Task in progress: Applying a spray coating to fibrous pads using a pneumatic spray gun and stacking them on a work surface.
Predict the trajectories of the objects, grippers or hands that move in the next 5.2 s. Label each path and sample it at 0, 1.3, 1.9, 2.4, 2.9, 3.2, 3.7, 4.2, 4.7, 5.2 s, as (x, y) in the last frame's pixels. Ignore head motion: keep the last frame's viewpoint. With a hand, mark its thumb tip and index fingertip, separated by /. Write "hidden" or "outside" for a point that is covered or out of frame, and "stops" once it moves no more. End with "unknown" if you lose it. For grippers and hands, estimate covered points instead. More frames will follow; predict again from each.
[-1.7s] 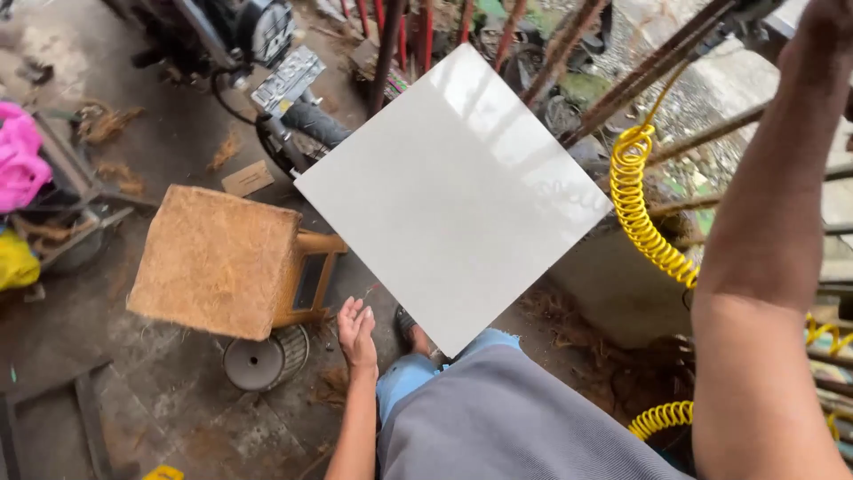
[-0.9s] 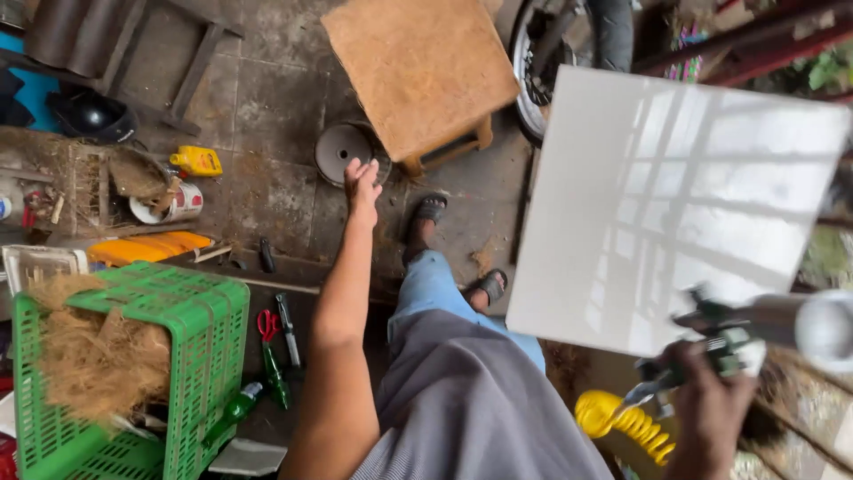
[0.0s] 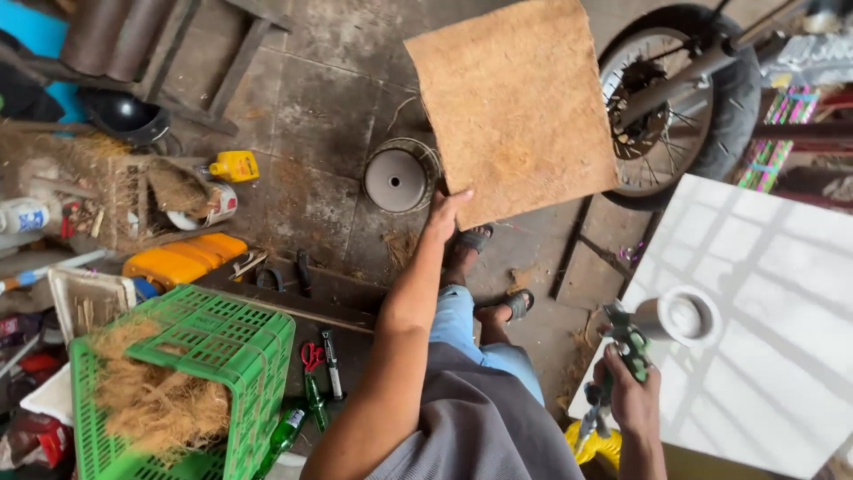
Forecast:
brown coconut fiber pad with flap: (513, 113) outside outside outside (770, 329) outside stops
green spray gun with metal cup: (637, 340) outside outside outside outside outside outside outside outside outside
left hand: (473, 193)/(454, 182) outside outside (819, 406)/(835, 357) (648, 333)/(646, 285) outside outside outside outside outside
right hand: (611, 347)/(603, 347) outside outside outside outside outside outside outside outside outside

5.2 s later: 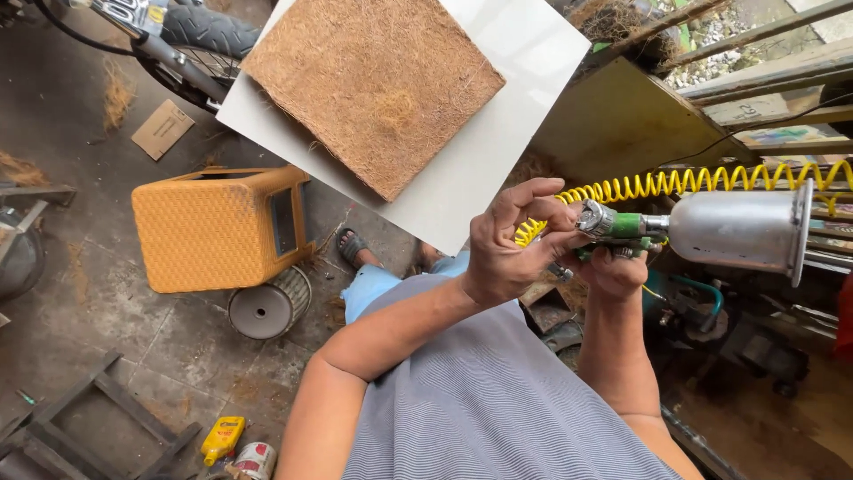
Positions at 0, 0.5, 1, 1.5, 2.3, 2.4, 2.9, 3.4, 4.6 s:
brown coconut fiber pad with flap: (373, 80) (373, 80) (377, 90) (397, 87) (391, 81) (387, 83) (444, 102) (445, 120) (447, 81)
green spray gun with metal cup: (642, 227) (604, 191) (484, 145) (499, 141) (480, 143) (472, 153) (523, 195) (444, 191) (535, 217)
left hand: (586, 232)/(560, 178) (418, 160)/(386, 149) (367, 169)/(343, 160) (370, 160)/(334, 126) (370, 154)/(335, 134) (370, 157)/(338, 144) (463, 212)/(460, 199) (359, 150)/(344, 149) (391, 125)/(383, 109)
right hand: (593, 253)/(572, 231) (566, 219)/(544, 201) (472, 176)/(470, 184) (484, 172)/(481, 183) (467, 169)/(463, 175) (460, 179)/(457, 185) (501, 211)/(498, 214) (429, 209)/(430, 219) (515, 227)/(505, 248)

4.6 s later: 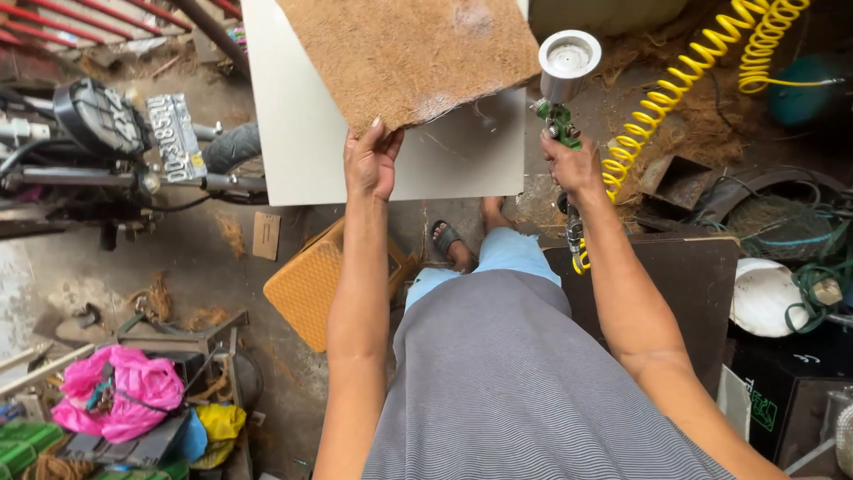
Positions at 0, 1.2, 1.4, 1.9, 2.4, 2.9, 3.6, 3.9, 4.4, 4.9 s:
brown coconut fiber pad with flap: (407, 47) (444, 4) (442, 2) (442, 1) (443, 3) (434, 38) (427, 51) (431, 50) (410, 23) (417, 6)
green spray gun with metal cup: (560, 107) (553, 122) (564, 114) (585, 95) (646, 40) (693, 43) (623, 67) (591, 81) outside outside
left hand: (379, 122)/(366, 114) (417, 70)/(421, 64) (425, 65)/(429, 60) (423, 67)/(425, 60) (399, 84)/(402, 78) (391, 152)/(390, 146) (339, 76)/(305, 69) (344, 34)/(322, 27) outside outside
right hand: (545, 131)/(549, 157) (534, 136)/(539, 148) (539, 135)/(549, 150) (553, 118)/(562, 140) (618, 68)/(609, 81) (661, 60)/(653, 70) (599, 90)/(594, 94) (565, 103)/(563, 105) (409, 14)/(425, 26) outside/(442, 1)

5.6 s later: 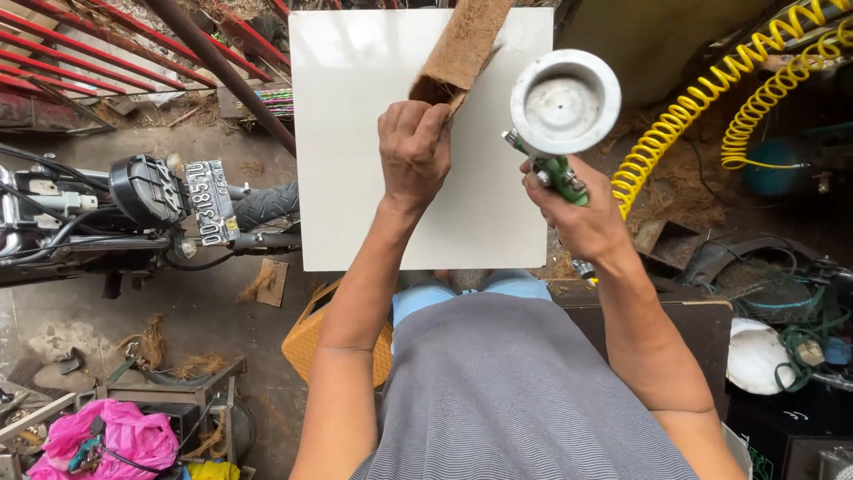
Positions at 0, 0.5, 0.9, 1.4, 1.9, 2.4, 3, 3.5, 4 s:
brown coconut fiber pad with flap: (460, 51) (458, 64) (470, 66) (482, 65) (495, 73) (504, 80) (512, 98) (509, 119) (519, 120)
green spray gun with metal cup: (554, 157) (530, 145) (527, 149) (611, 82) (698, 36) (672, 84) (596, 195) (599, 221) (597, 238)
left hand: (446, 116)/(448, 114) (443, 129)/(446, 131) (447, 140)/(451, 144) (447, 158)/(451, 162) (441, 169)/(459, 172) (472, 173)/(475, 178) (489, 184)/(490, 190) (497, 199)/(500, 205) (526, 199)/(528, 204)
right hand: (529, 175)/(529, 181) (511, 172)/(515, 187) (505, 173)/(508, 187) (576, 112)/(574, 134) (656, 55)/(648, 78) (642, 108)/(631, 121) (574, 215)/(574, 234) (581, 244)/(582, 251) (571, 250)/(577, 268)

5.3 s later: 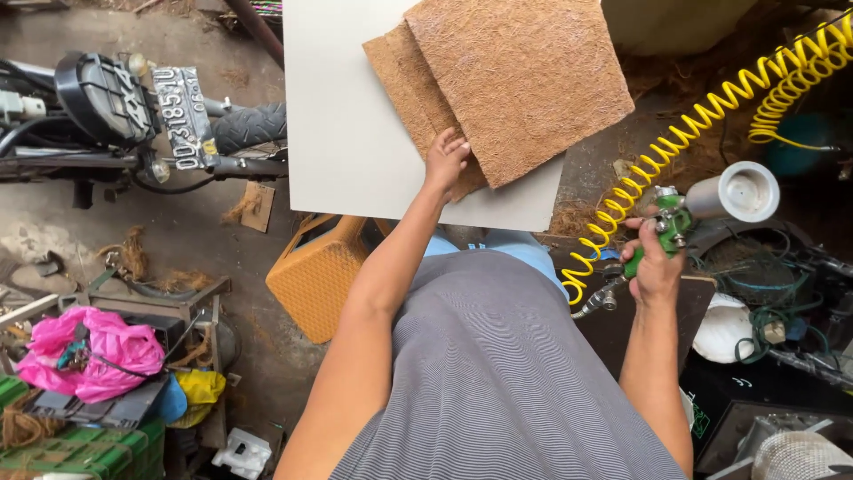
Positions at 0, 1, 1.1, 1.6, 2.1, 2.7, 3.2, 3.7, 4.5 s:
brown coconut fiber pad with flap: (507, 83) (502, 89) (502, 88) (500, 88) (501, 99) (502, 100) (496, 88) (508, 74) (508, 80)
green spray gun with metal cup: (682, 216) (688, 208) (689, 210) (679, 206) (565, 200) (594, 178) (696, 139) (704, 172) (732, 160)
left hand: (469, 147)/(449, 132) (479, 145)/(472, 135) (478, 149)/(471, 139) (474, 148)/(469, 141) (464, 147)/(465, 145) (465, 147)/(466, 144) (463, 141)/(461, 136) (452, 92)/(431, 76) (477, 29)/(473, 19)
right hand: (649, 219)/(648, 210) (660, 214)/(656, 210) (660, 215)/(655, 212) (651, 215)/(644, 213) (554, 212)/(562, 218) (578, 193)/(581, 204) (668, 155)/(659, 167) (672, 180)/(665, 182) (698, 169)/(687, 172)

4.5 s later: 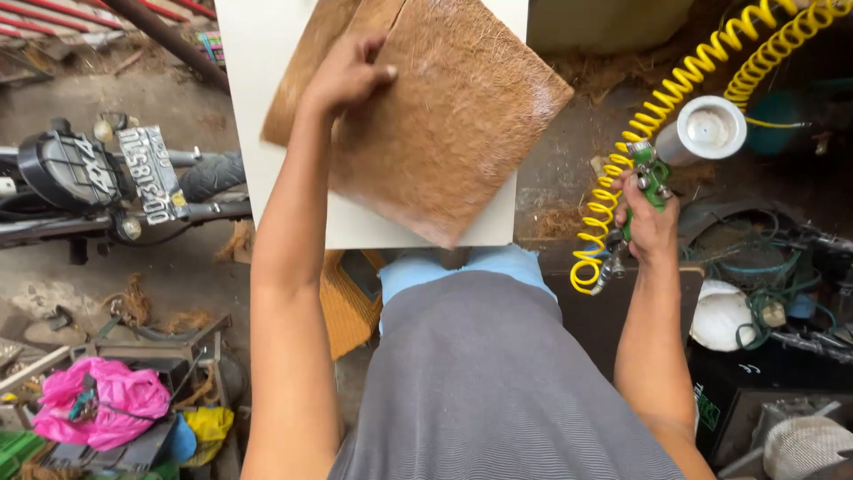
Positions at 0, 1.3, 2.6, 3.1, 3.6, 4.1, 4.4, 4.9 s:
brown coconut fiber pad with flap: (433, 113) (433, 144) (424, 138) (444, 91) (438, 100) (421, 135) stops
green spray gun with metal cup: (660, 167) (595, 118) (560, 207) (631, 88) (644, 69) (603, 123) (584, 105) (504, 23)
left hand: (395, 70)/(389, 62) (397, 213)/(389, 210) (430, 182)/(433, 190) (428, 185)/(435, 188) (422, 205)/(420, 210) (392, 217)/(376, 210) (392, 223)/(380, 213) (393, 224)/(381, 216)
right hand: (629, 178)/(622, 181) (580, 141)/(581, 158) (541, 225)/(549, 233) (606, 109)/(611, 120) (618, 90)/(612, 103) (587, 146)/(589, 158) (570, 133)/(581, 149) (504, 61)/(508, 60)

